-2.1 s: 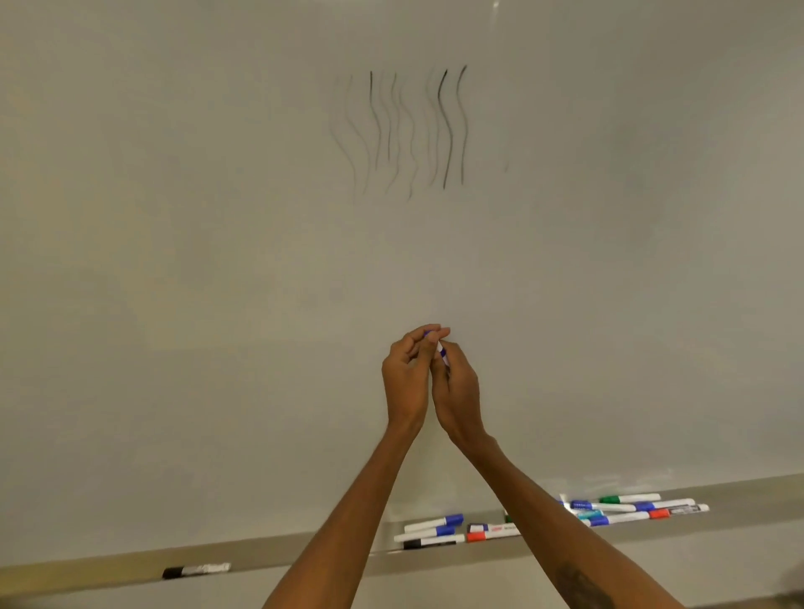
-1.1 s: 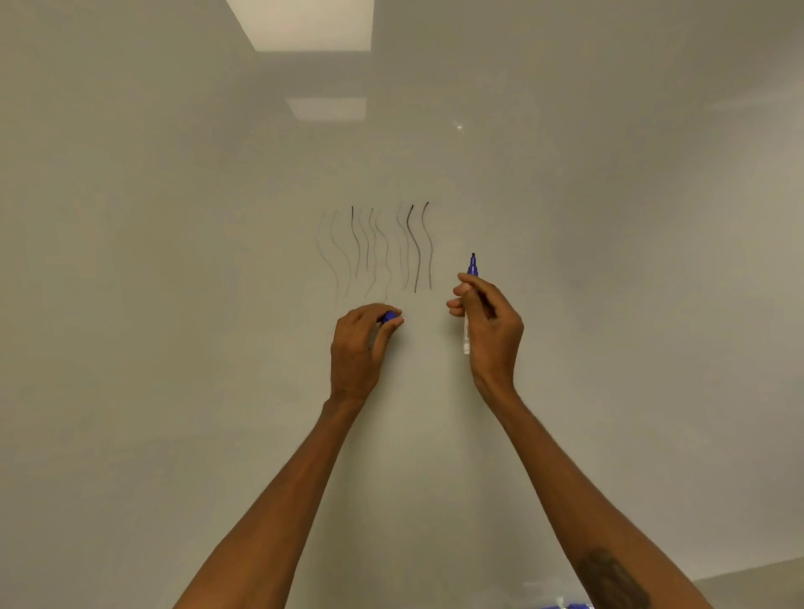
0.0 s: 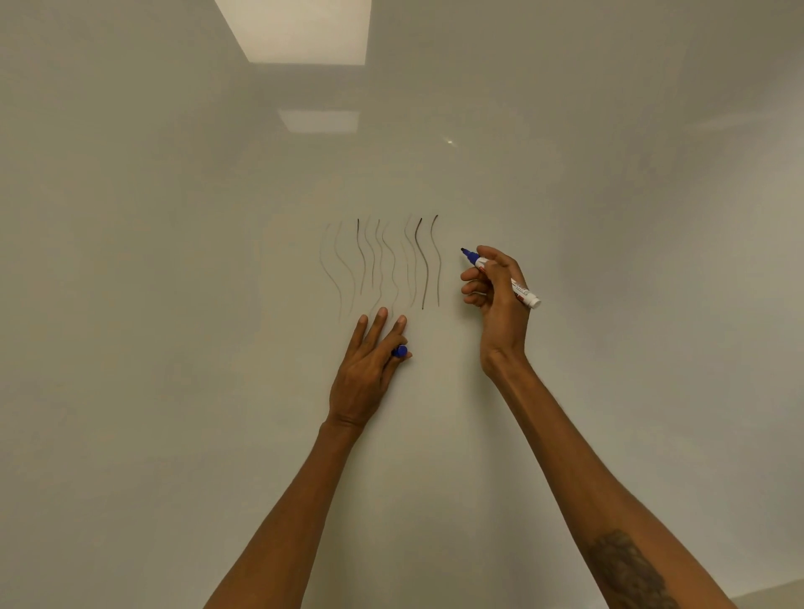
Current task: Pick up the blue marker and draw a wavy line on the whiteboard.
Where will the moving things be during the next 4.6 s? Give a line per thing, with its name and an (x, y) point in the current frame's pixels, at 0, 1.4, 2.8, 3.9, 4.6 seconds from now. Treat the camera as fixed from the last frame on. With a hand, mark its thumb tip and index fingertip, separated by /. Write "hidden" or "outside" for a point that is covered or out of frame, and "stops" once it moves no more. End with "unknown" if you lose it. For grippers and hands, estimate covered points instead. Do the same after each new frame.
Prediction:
blue whiteboard marker with red label: (501, 278) (478, 248) (486, 352) (393, 400) (301, 479)
white and blue marker cap: (400, 352) (408, 359) (405, 356) (346, 400) (246, 504)
left hand: (401, 347)/(392, 316) (408, 356)/(406, 328) (408, 357)/(408, 337) (333, 400)/(336, 386) (232, 499)/(241, 488)
right hand: (490, 263)/(478, 255) (459, 243)/(467, 224) (476, 349)/(471, 340) (393, 416)/(383, 408) (294, 511)/(284, 506)

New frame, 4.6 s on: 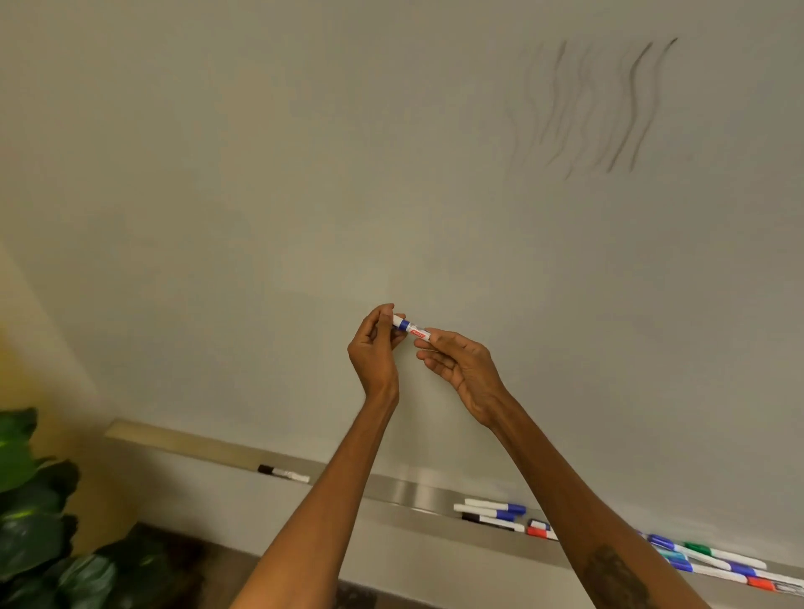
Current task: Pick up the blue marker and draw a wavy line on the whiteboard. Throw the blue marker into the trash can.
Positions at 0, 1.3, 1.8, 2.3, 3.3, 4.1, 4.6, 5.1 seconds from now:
blue whiteboard marker with red label: (421, 333) outside outside outside outside hidden hidden hidden
blue whiteboard marker with white barrel: (495, 505) (495, 505) (495, 505) (495, 505) (492, 508) (523, 471) (536, 386) (520, 345)
white and blue marker cap: (397, 321) outside hidden hidden hidden hidden hidden hidden
blue marker cap: (516, 509) (516, 509) (516, 509) (516, 509) (515, 506) (545, 459) (540, 373) (510, 323)
left hand: (388, 314)/(393, 309) outside (251, 548)/(257, 548) (402, 512)/(406, 511) (467, 506)/(459, 493) (498, 479)/(497, 477) (522, 382)/(529, 380) (512, 325)/(527, 327)
right hand: (435, 337)/(425, 332) outside/(214, 606) (281, 561)/(277, 557) (449, 506)/(443, 503) (519, 514)/(517, 503) (546, 456)/(549, 451) (542, 386)/(531, 380) (516, 337)/(510, 328)

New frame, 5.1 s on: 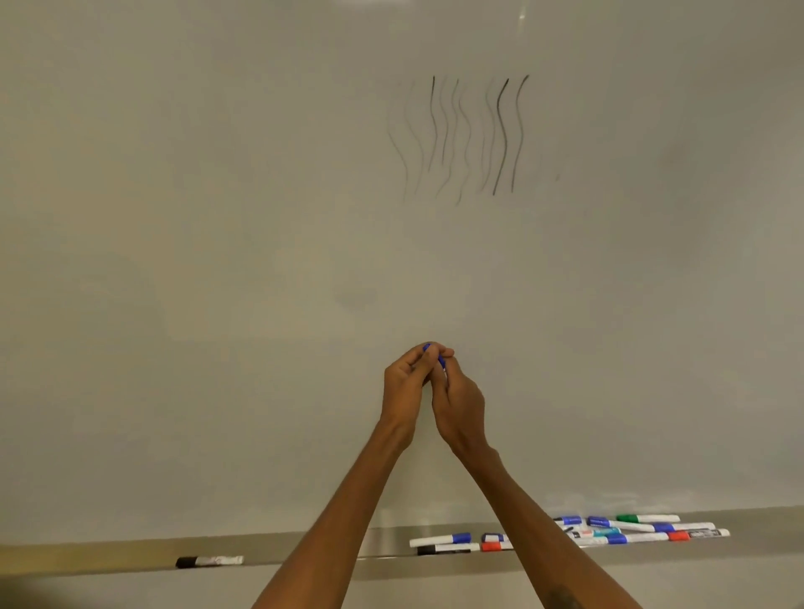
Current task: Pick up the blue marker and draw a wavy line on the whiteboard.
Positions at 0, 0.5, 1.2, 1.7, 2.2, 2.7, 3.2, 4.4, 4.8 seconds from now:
blue whiteboard marker with white barrel: (443, 367) (429, 330) (409, 275) (430, 211) (416, 141) (412, 240) (396, 145) (388, 279) (373, 296)
blue marker cap: (430, 348) (411, 312) (315, 193) (296, 167) (297, 170) (298, 169) (300, 171) (306, 248) (310, 283)
left hand: (431, 350)/(446, 350) (413, 313)/(426, 310) (323, 197)/(305, 167) (301, 165)/(282, 134) (305, 168)/(284, 137) (308, 171)/(285, 134) (306, 175)/(299, 159) (299, 246)/(305, 235) (298, 279)/(306, 269)
right hand: (437, 361)/(431, 352) (423, 334)/(410, 337) (408, 259)/(395, 238) (403, 183)/(386, 175) (382, 117)/(391, 100) (380, 220)/(386, 206) (355, 139)/(367, 116) (370, 271)/(351, 262) (352, 297)/(343, 292)

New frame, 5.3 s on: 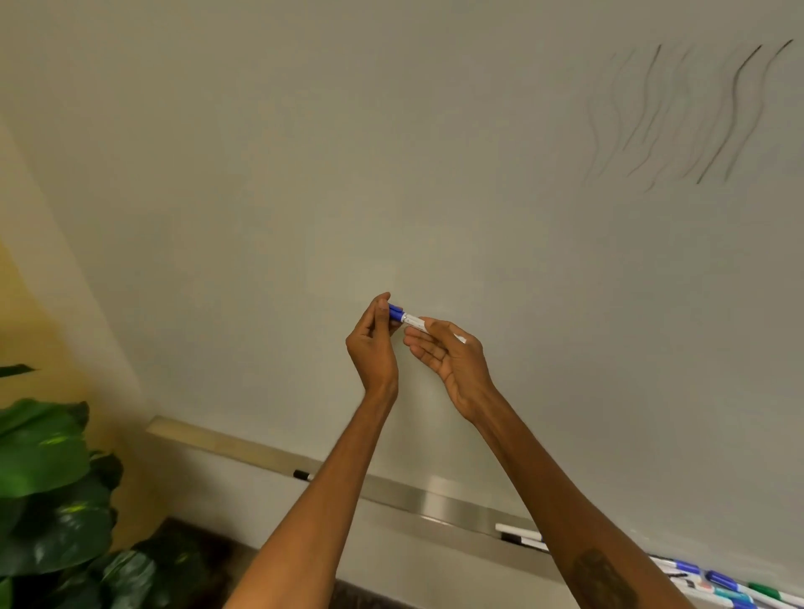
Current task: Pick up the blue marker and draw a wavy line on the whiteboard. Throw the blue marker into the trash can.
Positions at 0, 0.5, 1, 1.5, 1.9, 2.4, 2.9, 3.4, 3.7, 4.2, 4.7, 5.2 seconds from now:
blue whiteboard marker with white barrel: (425, 325) (331, 431) (309, 590) outside outside outside outside outside outside outside hidden hidden
blue whiteboard marker with white barrel: (520, 532) (520, 532) (520, 532) (520, 532) (520, 532) (520, 532) (520, 532) (520, 532) (527, 534) (529, 523) (562, 486) (627, 408)
blue marker cap: (394, 313) (283, 434) (233, 603) outside outside hidden hidden hidden hidden hidden hidden hidden
blue marker cap: (549, 539) (549, 539) (549, 539) (549, 539) (549, 539) (549, 539) (549, 539) (549, 539) (550, 540) (554, 528) (582, 475) (628, 396)
left hand: (382, 306)/(389, 299) (273, 432)/(281, 426) (208, 583)/(219, 579) outside (245, 580)/(253, 579) (412, 522)/(417, 524) (504, 529)/(507, 526) (502, 537)/(495, 517) (501, 548)/(494, 525) (506, 527)/(509, 521) (540, 498)/(542, 495) (606, 398)/(607, 389)
right hand: (428, 325)/(418, 321) (326, 446)/(322, 443) (280, 592)/(279, 589) outside (291, 588)/(289, 586) (444, 533)/(436, 529) (565, 546)/(569, 531) (556, 550)/(558, 533) (556, 552)/(557, 536) (560, 533)/(563, 528) (583, 467)/(595, 470) (625, 410)/(618, 402)

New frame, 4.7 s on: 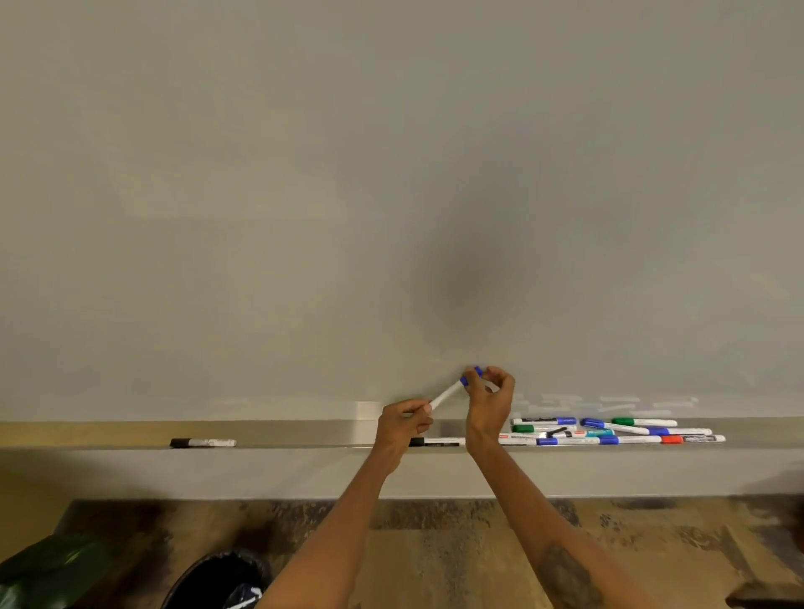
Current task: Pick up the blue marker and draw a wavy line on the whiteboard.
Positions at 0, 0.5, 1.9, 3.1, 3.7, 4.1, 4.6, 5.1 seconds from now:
blue whiteboard marker with white barrel: (454, 389) (502, 309) (434, 3) outside outside (327, 36) (367, 14) (394, 50)
blue marker cap: (471, 375) (502, 295) outside outside outside outside outside (309, 4)
left hand: (432, 408)/(434, 404) (476, 305)/(480, 292) outside outside outside outside outside outside
right hand: (471, 368)/(482, 368) (498, 313)/(491, 305) (423, 7)/outside outside outside (315, 25)/(317, 15) (379, 13)/outside (397, 46)/(370, 25)

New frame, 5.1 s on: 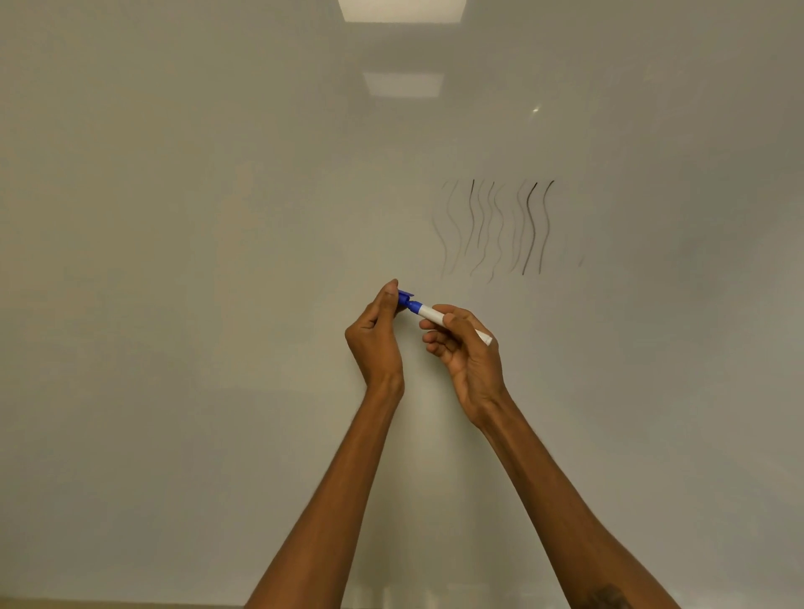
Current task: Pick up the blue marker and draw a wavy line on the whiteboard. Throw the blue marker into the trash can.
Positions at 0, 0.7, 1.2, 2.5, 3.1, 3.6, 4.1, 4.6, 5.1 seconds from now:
blue whiteboard marker with white barrel: (447, 323) (403, 346) (337, 377) outside outside outside stops
blue marker cap: (403, 298) (367, 339) (292, 375) outside outside hidden hidden hidden hidden
left hand: (392, 292)/(393, 284) (346, 338)/(354, 328) (273, 371)/(280, 361) outside outside outside outside outside outside
right hand: (447, 318)/(433, 309) (400, 354)/(392, 349) (323, 389)/(314, 385) outside outside outside outside outside outside

